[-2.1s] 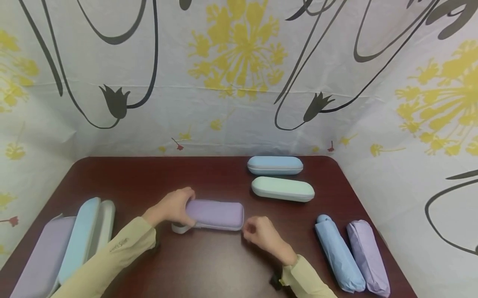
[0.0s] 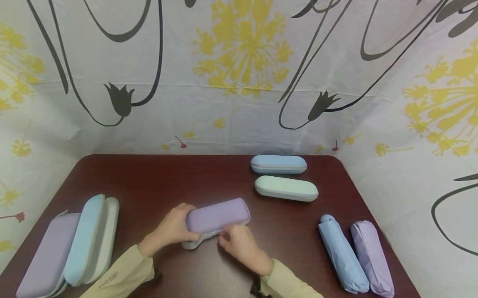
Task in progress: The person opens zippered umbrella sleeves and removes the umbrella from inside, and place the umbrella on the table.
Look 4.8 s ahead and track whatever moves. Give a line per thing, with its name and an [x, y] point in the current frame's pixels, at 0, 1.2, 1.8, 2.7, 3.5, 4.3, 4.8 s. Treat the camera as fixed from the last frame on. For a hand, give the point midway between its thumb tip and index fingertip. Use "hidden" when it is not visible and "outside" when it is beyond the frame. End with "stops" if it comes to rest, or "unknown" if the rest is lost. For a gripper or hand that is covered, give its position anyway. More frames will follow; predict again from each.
left hand: [201, 223] [201, 219] [201, 204] [219, 196] [221, 218] [206, 221] [207, 221]
right hand: [225, 238] [243, 212] [245, 228] [236, 240] [242, 220] [222, 209] [218, 209]

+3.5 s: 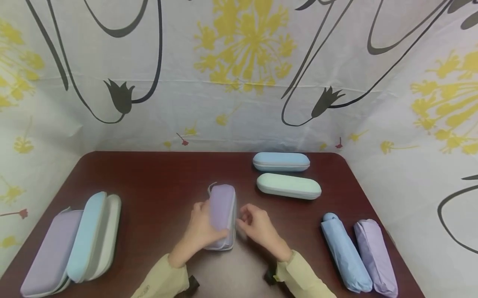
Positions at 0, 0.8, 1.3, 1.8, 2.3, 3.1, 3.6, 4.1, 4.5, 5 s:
lavender zippered umbrella case: [221, 217] [212, 215] [211, 215] [211, 216] [205, 216] [165, 217] [151, 217] [142, 218] [141, 219] [137, 219]
lavender folded umbrella with dark stripes: hidden [219, 219] [219, 218] [219, 218] [231, 218] [298, 239] [314, 244] [318, 244] stops
left hand: [222, 216] [208, 219] [208, 219] [207, 218] [197, 218] [158, 217] [147, 221] [141, 225] [140, 223] [180, 201]
right hand: [244, 218] [223, 207] [220, 207] [218, 207] [236, 209] [303, 229] [316, 235] [321, 235] [321, 234] [320, 217]

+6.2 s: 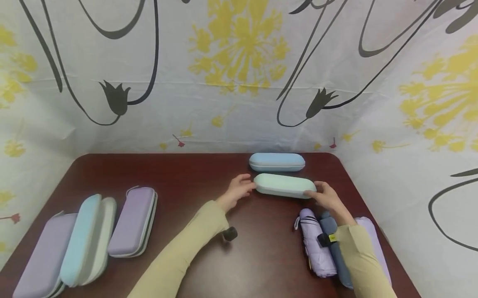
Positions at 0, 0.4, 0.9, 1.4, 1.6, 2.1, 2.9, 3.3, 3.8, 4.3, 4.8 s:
mint green zippered umbrella case: [285, 185] [285, 187] [272, 189] [249, 194] [240, 195] [226, 202] [227, 210] [227, 211] [226, 210] [227, 211] [223, 207]
left hand: [258, 180] [263, 182] [250, 185] [225, 191] [216, 193] [204, 198] [207, 210] stops
right hand: [314, 188] [314, 188] [301, 190] [280, 194] [271, 195] [261, 200] [256, 198] [258, 198] [259, 199] [262, 200] [267, 205]

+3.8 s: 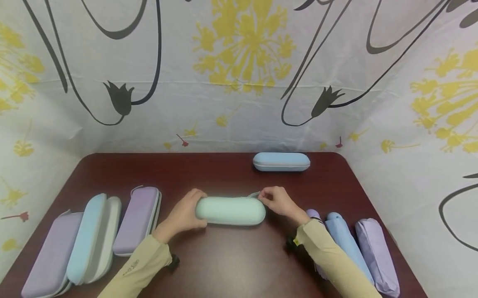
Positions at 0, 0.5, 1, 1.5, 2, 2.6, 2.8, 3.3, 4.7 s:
left hand: [211, 210] [210, 210] [208, 210] [207, 211] [206, 214] [209, 225] [211, 226] [220, 232] [233, 229]
right hand: [263, 199] [266, 201] [271, 205] [268, 207] [266, 206] [256, 207] [252, 210] [251, 209] [252, 220]

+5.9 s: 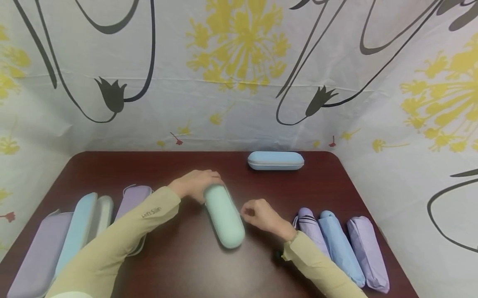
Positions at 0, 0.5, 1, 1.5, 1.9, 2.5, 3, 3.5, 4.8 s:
left hand: [218, 194] [216, 196] [214, 197] [212, 200] [209, 204] [206, 213] [205, 214] stops
right hand: [246, 216] [254, 223] [257, 220] [261, 221] [267, 222] [263, 222] [259, 223] [253, 225] [234, 228]

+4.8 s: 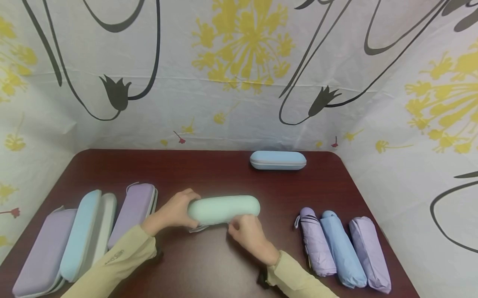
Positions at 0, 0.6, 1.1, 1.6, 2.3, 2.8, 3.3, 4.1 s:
left hand: [204, 212] [203, 211] [203, 211] [202, 211] [202, 210] [203, 200] [212, 187] [223, 195]
right hand: [236, 227] [233, 227] [230, 228] [224, 229] [251, 205] [251, 214] [240, 232] [239, 224]

